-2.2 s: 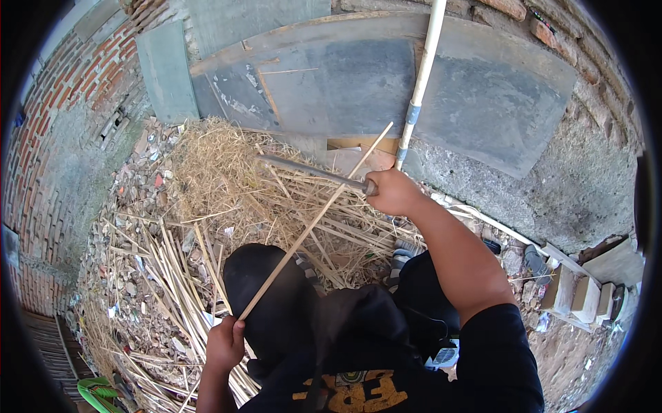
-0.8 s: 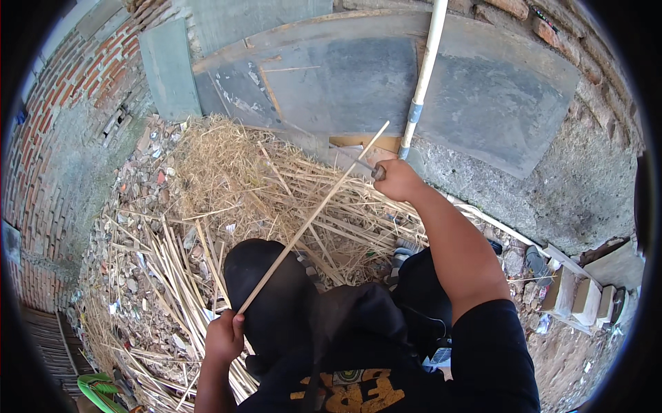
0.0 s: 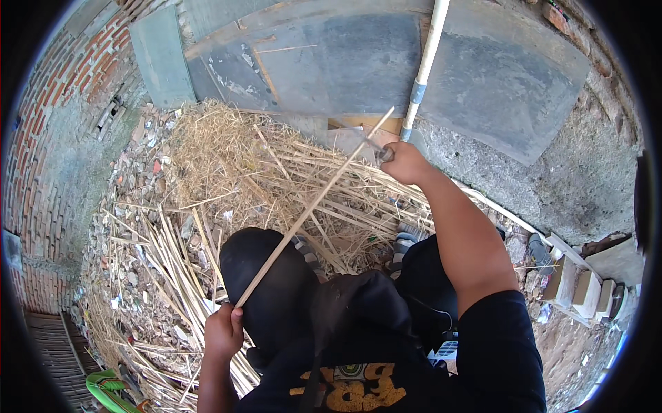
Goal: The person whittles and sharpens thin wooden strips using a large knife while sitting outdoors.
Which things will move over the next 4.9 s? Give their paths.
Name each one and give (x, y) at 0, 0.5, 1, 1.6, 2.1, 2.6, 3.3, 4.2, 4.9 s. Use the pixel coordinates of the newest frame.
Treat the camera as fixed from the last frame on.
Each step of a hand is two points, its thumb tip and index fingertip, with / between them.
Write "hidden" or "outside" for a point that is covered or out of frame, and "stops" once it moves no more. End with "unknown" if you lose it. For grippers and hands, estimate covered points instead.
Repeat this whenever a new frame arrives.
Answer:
large steel knife: (352, 132) (346, 137) (368, 127) (313, 165) (340, 125) (359, 126) (306, 178) (318, 165) (316, 160)
long thin wooden strip: (308, 212) (309, 204) (309, 207) (308, 207) (306, 200) (296, 229) (293, 218) (298, 220) (299, 214)
left hand: (239, 307)/(234, 318) (238, 307)/(234, 319) (236, 308)/(230, 320) (235, 309)/(233, 322) (235, 302)/(232, 316) (219, 320)/(217, 334) (224, 324)/(224, 337) (223, 320)/(221, 331) (224, 320)/(224, 331)
right hand: (386, 167)/(384, 160) (381, 169)/(378, 156) (392, 155)/(393, 148) (372, 178)/(369, 172) (387, 163)/(384, 156) (401, 159)/(400, 152) (371, 182)/(368, 172) (379, 177)/(373, 168) (381, 175)/(376, 166)

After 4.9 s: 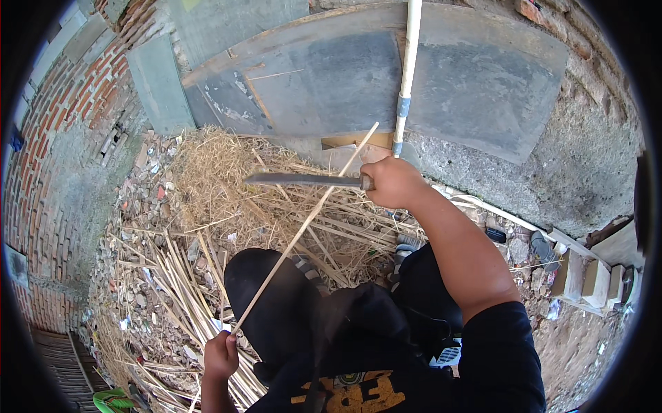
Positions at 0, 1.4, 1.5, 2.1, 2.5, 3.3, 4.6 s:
large steel knife: (313, 180) (369, 105) (368, 109) (374, 116) (375, 116) (391, 80) (287, 207)
long thin wooden strip: (301, 231) (279, 172) (280, 171) (287, 188) (299, 211) (322, 178) (286, 168)
left hand: (232, 333)/(231, 344) (243, 309)/(236, 303) (245, 304)/(239, 300) (249, 303)/(238, 297) (255, 342)/(230, 325) (251, 331)/(244, 335) (248, 302)/(250, 315)
right hand: (376, 190)/(372, 182) (391, 157)/(399, 150) (388, 157)/(397, 150) (391, 164)/(399, 157) (396, 163)/(404, 156) (399, 144)/(406, 141) (351, 212)/(344, 199)

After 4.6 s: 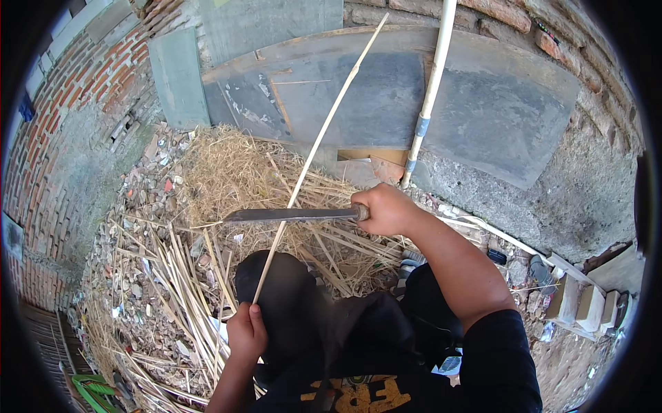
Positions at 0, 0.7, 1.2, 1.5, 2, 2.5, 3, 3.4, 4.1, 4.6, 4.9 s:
large steel knife: (302, 214) (289, 262) (296, 257) (292, 253) (300, 222) (308, 200) (296, 222) (310, 199) (309, 203) (301, 209) (326, 174)
long thin wooden strip: (303, 176) (320, 194) (327, 214) (320, 210) (317, 209) (319, 217) (322, 213) (314, 213) (315, 220) (322, 224) (327, 226)
left hand: (255, 304)/(256, 318) (247, 337)/(248, 344) (254, 341)/(254, 347) (252, 338)/(252, 345) (252, 334)/(250, 339) (251, 336)/(249, 343) (247, 336)/(247, 345) (246, 338)/(246, 345) (248, 348)/(248, 355) stops
right hand: (364, 223)/(358, 210) (350, 237)/(347, 226) (358, 247)/(352, 235) (356, 244)/(351, 233) (367, 230)/(363, 220) (370, 215)/(368, 204) (363, 224)/(359, 214) (373, 209)/(371, 199) (372, 218)/(369, 209) (369, 222)/(367, 209) (386, 199)/(382, 186)

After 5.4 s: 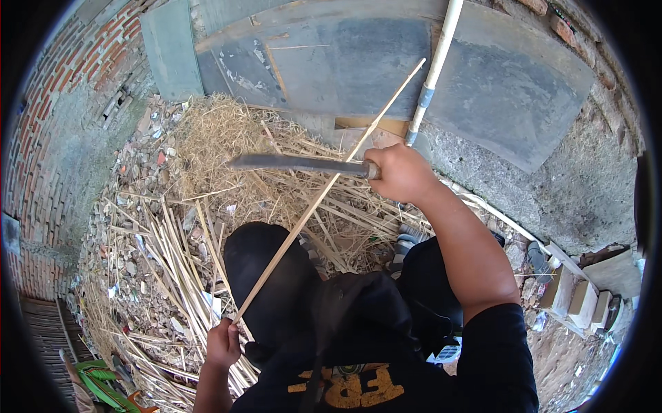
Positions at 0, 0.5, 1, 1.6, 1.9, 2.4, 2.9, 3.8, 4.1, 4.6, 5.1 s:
large steel knife: (308, 164) (299, 190) (296, 204) (283, 205) (293, 199) (286, 218) (292, 216) (287, 196) (286, 198) (293, 185) (310, 164)
long thin wooden strip: (322, 196) (325, 197) (313, 186) (308, 183) (310, 184) (314, 180) (316, 187) (303, 179) (311, 184) (309, 185) (323, 198)
left hand: (237, 324)/(234, 332) (232, 317)/(233, 314) (240, 311)/(239, 320) (241, 314)/(239, 321) (242, 311)/(241, 318) (245, 312)/(242, 317) (243, 315)/(242, 323) (247, 315)/(248, 321) (247, 315)/(246, 320) (244, 315)/(242, 314) (240, 314)/(237, 313)
right hand: (377, 180)/(373, 167) (370, 193)/(364, 180) (364, 211)/(358, 203) (354, 207)/(351, 197) (362, 201)/(355, 189) (356, 204)/(352, 193) (362, 202)/(358, 190) (357, 202)/(353, 192) (358, 203)/(357, 193) (361, 195)/(360, 186) (378, 178)/(376, 168)

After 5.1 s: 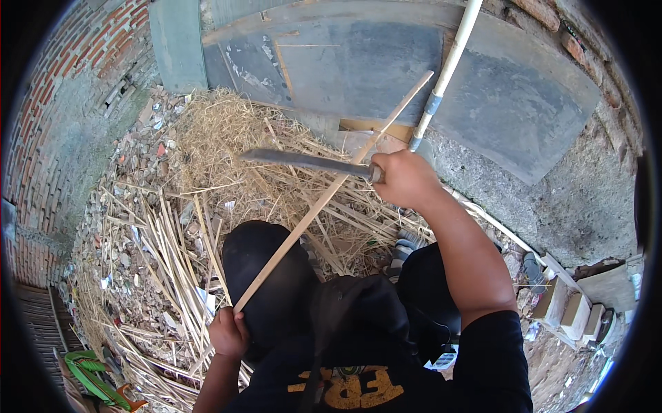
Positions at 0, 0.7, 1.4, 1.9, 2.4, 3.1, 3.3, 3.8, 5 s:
large steel knife: (316, 163) (303, 165) (295, 202) (308, 166) (324, 153) (311, 158) (303, 178) (296, 202) (370, 110)
long thin wooden strip: (325, 198) (312, 178) (325, 192) (314, 198) (314, 207) (312, 198) (313, 198) (317, 200) (323, 204)
left hand: (236, 311)/(233, 310) (237, 307)/(236, 308) (234, 309)/(231, 309) (230, 315)/(228, 317) (229, 321)/(226, 325) (232, 317)/(230, 322) (229, 319)/(228, 324) (226, 318)/(225, 324) (226, 318)/(221, 324)
right hand: (383, 180)/(381, 171) (369, 190)/(367, 182) (369, 202)/(369, 191) (372, 189)/(371, 179) (380, 183)/(378, 173) (371, 194)/(369, 185) (367, 196)/(364, 181) (366, 199)/(365, 192) (399, 160)/(405, 153)

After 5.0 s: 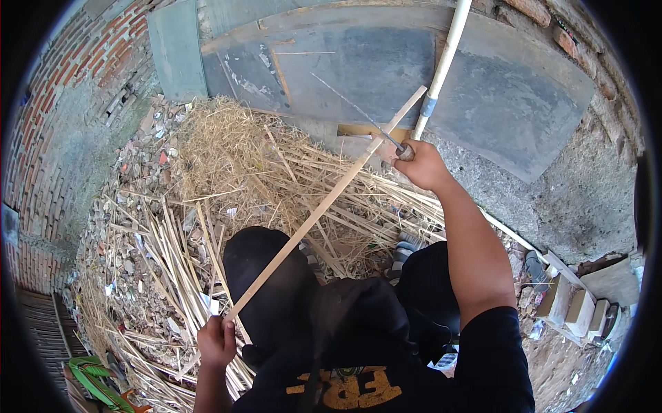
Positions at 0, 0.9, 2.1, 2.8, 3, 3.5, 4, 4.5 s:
large steel knife: (364, 115) (290, 206) (283, 209) (289, 201) (280, 215) (279, 233) (282, 231) (280, 211)
long thin wooden strip: (322, 209) (312, 192) (311, 194) (310, 194) (311, 191) (314, 195) (312, 190) (309, 191)
left hand: (228, 322)/(224, 328) (238, 316)/(238, 324) (243, 310)/(239, 318) stops
right hand: (394, 162)/(400, 156) (360, 207)/(356, 194) (348, 213)/(345, 204) (354, 209)/(349, 198) (350, 216)/(344, 204) (346, 220)/(343, 210) (348, 216)/(346, 206) (348, 211)/(341, 200)

